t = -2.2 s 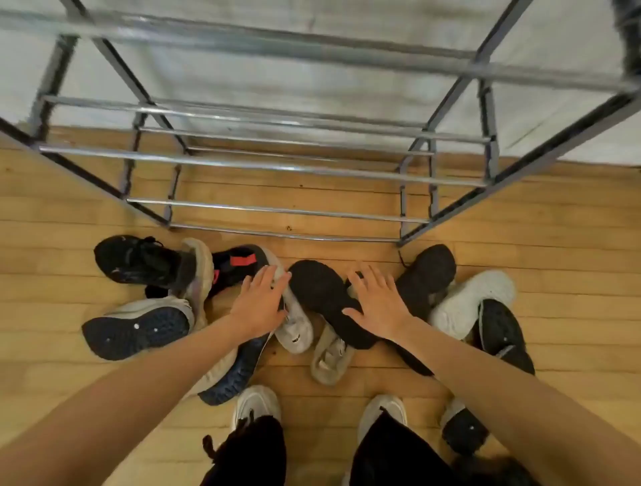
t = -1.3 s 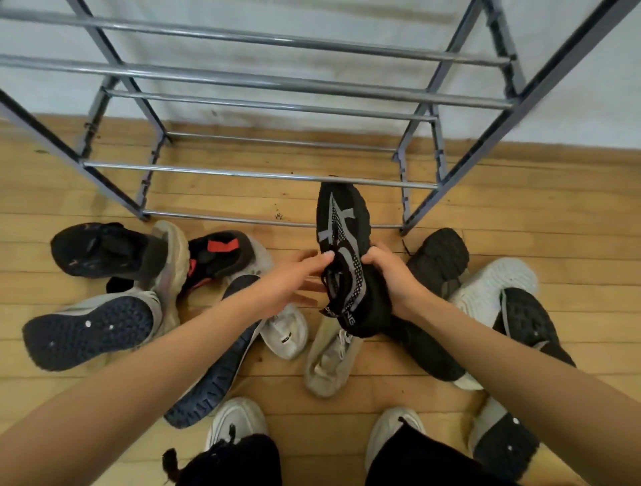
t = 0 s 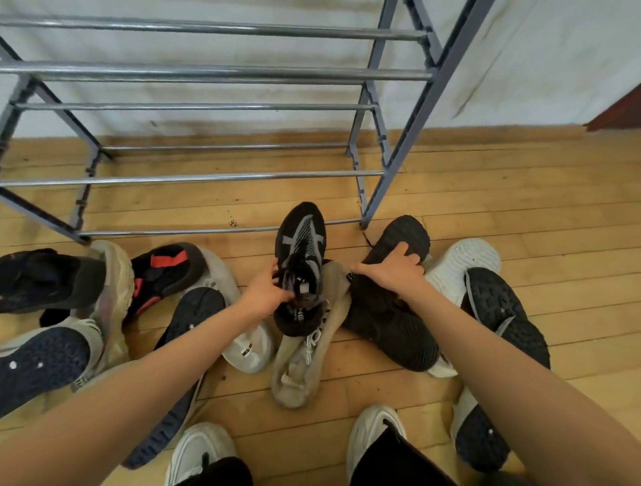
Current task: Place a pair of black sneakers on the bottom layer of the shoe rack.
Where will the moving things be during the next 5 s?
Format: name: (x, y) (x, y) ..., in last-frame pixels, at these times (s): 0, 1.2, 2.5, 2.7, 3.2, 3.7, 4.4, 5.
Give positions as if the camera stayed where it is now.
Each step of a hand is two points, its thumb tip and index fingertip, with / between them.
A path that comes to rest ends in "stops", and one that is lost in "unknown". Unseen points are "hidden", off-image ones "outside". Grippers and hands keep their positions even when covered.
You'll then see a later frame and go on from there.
black sneaker with grey pattern: (299, 269) (299, 258) (236, 221) (202, 203) (124, 178) (130, 186) stops
black sneaker with grey pattern: (394, 256) (357, 275) (310, 225) (275, 201) (199, 176) (182, 183) stops
left hand: (293, 291)/(287, 258) (334, 306)/(328, 277) (224, 261)/(223, 244) (183, 238)/(186, 224) (104, 205)/(109, 196) (98, 214)/(109, 202) (96, 215)/(105, 211) (83, 294)/(60, 262)
right hand: (346, 263)/(403, 243) (348, 311)/(351, 283) (343, 259)/(334, 225) (300, 230)/(291, 203) (209, 201)/(215, 198) (193, 205)/(197, 198) (185, 206)/(192, 197) (156, 269)/(146, 248)

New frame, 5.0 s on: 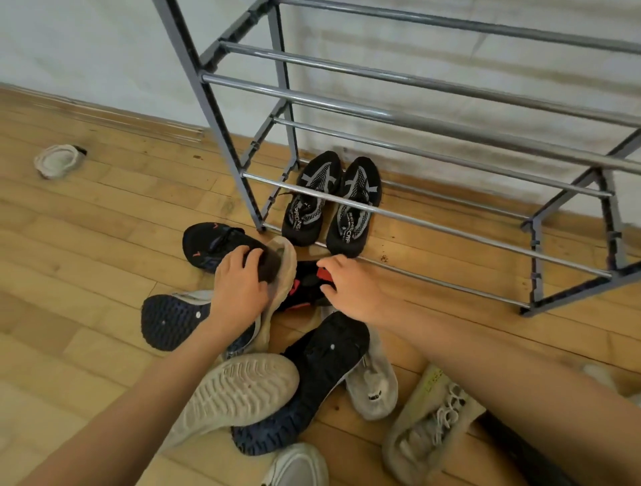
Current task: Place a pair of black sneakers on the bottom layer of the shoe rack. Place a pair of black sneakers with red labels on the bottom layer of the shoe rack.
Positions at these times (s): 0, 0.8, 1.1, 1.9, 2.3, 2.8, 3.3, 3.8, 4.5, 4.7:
black sneaker with orange marks: (229, 251) (241, 253) (319, 267) (439, 322) (435, 320) (473, 358) (458, 329) stops
white sneaker with green label: (185, 321) (198, 304) (268, 285) (346, 310) (346, 312) (404, 311) (477, 326) (467, 334) (462, 332) (460, 332)
black sneaker with green stripes: (306, 381) (306, 381) (306, 381) (306, 381) (306, 381) (306, 381) (306, 381) (306, 381) (275, 379) (275, 378)
left hand: (263, 280)/(257, 247) (251, 323)/(239, 279) (292, 339)/(288, 296) (352, 386)/(320, 343) (336, 354)/(318, 325) (392, 371)/(377, 339) (465, 370)/(445, 342) (411, 334)/(393, 313) (326, 345)/(293, 288) (313, 339)/(288, 295)
right hand: (322, 282)/(318, 259) (270, 275)/(264, 247) (367, 316)/(365, 293) (437, 373)/(460, 361) (437, 372)/(447, 336) (437, 381)/(453, 359) (534, 368)/(535, 364) (462, 365)/(485, 329) (451, 365)/(481, 326) (451, 364)/(483, 328)

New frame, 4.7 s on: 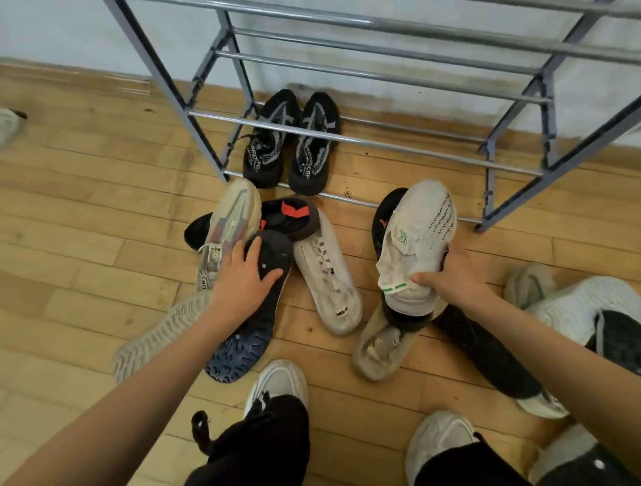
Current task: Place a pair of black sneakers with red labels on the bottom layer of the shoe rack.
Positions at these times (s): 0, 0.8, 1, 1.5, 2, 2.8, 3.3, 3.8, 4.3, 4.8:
white sneaker with green label: (416, 248) (359, 267) (370, 288) stops
black sneaker with green stripes: (250, 309) (277, 279) (301, 242) (296, 229) (294, 227) (354, 234) (426, 246) (433, 259) (410, 260) (409, 260)
black sneaker with red label: (486, 353) (486, 353) (486, 353) (486, 353) (486, 353) (486, 353) (487, 336) (468, 339) (468, 298) (471, 299)
left hand: (282, 269)/(253, 232) (298, 293)/(270, 228) (319, 272)/(290, 203) (268, 203)/(286, 221) (264, 213)/(272, 204) (341, 266)/(342, 234) (393, 261)/(406, 231) (397, 281)/(414, 248) (383, 281)/(389, 252) (384, 279)/(388, 249)
right hand: (407, 274)/(436, 241) (338, 243)/(348, 220) (315, 230)/(320, 216) (329, 241)/(313, 209) (344, 245)/(321, 234) (425, 275)/(427, 254) (473, 303)/(486, 280) (461, 338)/(482, 331) (452, 307)/(456, 285) (454, 311)/(503, 290)

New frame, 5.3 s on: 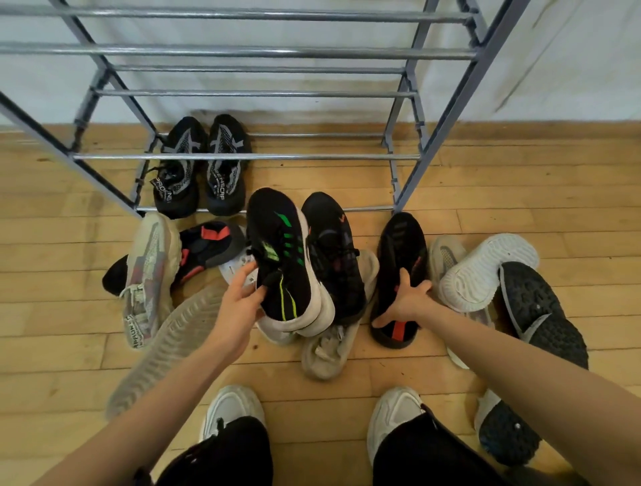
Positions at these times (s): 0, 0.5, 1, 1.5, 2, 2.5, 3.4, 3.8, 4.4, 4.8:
black sneaker with green stripes: (281, 260) (295, 259) (278, 273) stops
black sneaker with red label: (193, 251) (193, 251) (193, 251) (190, 250) (185, 246) (232, 234) (265, 224) (292, 223) (281, 246) (279, 249)
black sneaker with red label: (400, 280) (405, 288) (340, 238) (301, 246) (298, 246) (305, 248) (344, 175) (343, 160) (316, 204) (301, 198)
beige sneaker with grey stripe: (150, 279) (150, 279) (150, 279) (150, 279) (150, 279) (150, 279) (150, 279) (150, 279) (150, 279) (188, 265)
left hand: (266, 285)/(266, 259) (284, 276)/(281, 253) (282, 277)/(287, 257) (237, 259)/(221, 232) (230, 252)/(213, 230) (246, 256)/(243, 225) (283, 246)/(282, 209) (318, 248)/(319, 217) (305, 282)/(308, 256) (245, 232)/(242, 218)
right hand: (372, 326)/(403, 267) (394, 315)/(402, 284) (355, 282)/(359, 240) (298, 262)/(305, 234) (298, 260)/(304, 237) (302, 234)/(312, 215) (357, 195)/(364, 167) (363, 182)/(367, 169) (340, 217)/(329, 228) (306, 251)/(320, 246)

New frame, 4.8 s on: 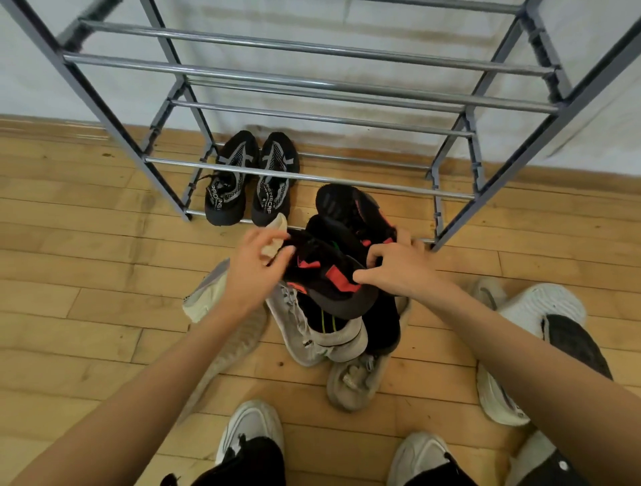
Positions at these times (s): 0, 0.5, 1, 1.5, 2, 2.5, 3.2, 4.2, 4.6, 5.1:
black sneaker with red label: (322, 271) (317, 269) (315, 270) (336, 220) (346, 186) (354, 185) (350, 205) (356, 183) stops
black sneaker with red label: (359, 225) (359, 227) (374, 249) (388, 218) (399, 188) (397, 186) (399, 191) (402, 193) (399, 192) (403, 196)
beige sneaker with grey stripe: (230, 273) (214, 265) (204, 277) stops
left hand: (295, 250)/(293, 236) (223, 269)/(218, 260) (327, 293)/(324, 277) (330, 260)/(330, 240) (326, 214)/(330, 198) (355, 206)/(342, 191) (343, 215)/(326, 234) (334, 211)/(339, 215) (340, 219)/(338, 223) (330, 245)/(324, 232)
right hand: (350, 277)/(365, 273) (360, 274)/(370, 278) (383, 283)/(374, 258) (401, 254)/(405, 225) (403, 221)/(415, 203) (384, 217)/(424, 204) (377, 264)/(388, 268) (407, 231)/(409, 234) (404, 227)/(404, 232) (387, 246)/(401, 241)

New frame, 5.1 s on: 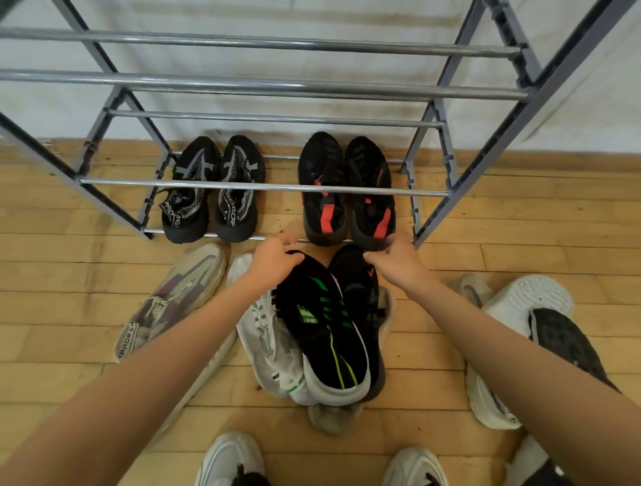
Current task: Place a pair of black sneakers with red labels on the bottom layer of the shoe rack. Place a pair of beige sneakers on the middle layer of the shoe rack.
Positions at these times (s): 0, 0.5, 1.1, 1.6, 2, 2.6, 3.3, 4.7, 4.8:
black sneaker with orange marks: (361, 311) (361, 311) (357, 319) (381, 323) (416, 339) (414, 347) stops
black sneaker with green stripes: (320, 326) (300, 343) (214, 329) (225, 329) (241, 335) (238, 333) (224, 337) stops
beige sneaker with grey stripe: (170, 301) (170, 301) (170, 301) (170, 301) (170, 301) (170, 301) (170, 301) (324, 286) (325, 289)
left hand: (300, 255)/(294, 241) (285, 300)/(266, 295) (213, 334)/(217, 305) (215, 343)/(219, 309) (234, 329)/(228, 305) (206, 336)/(197, 314) (282, 336)/(289, 315) (251, 317)/(258, 299) (215, 332)/(210, 303)
right hand: (361, 252)/(377, 245) (332, 319)/(333, 315) (358, 311)/(371, 304) (396, 305)/(393, 309) (441, 350)/(438, 356) (351, 380)/(357, 358) (364, 367)/(377, 335) (319, 289)/(319, 284) (319, 289)/(319, 284)

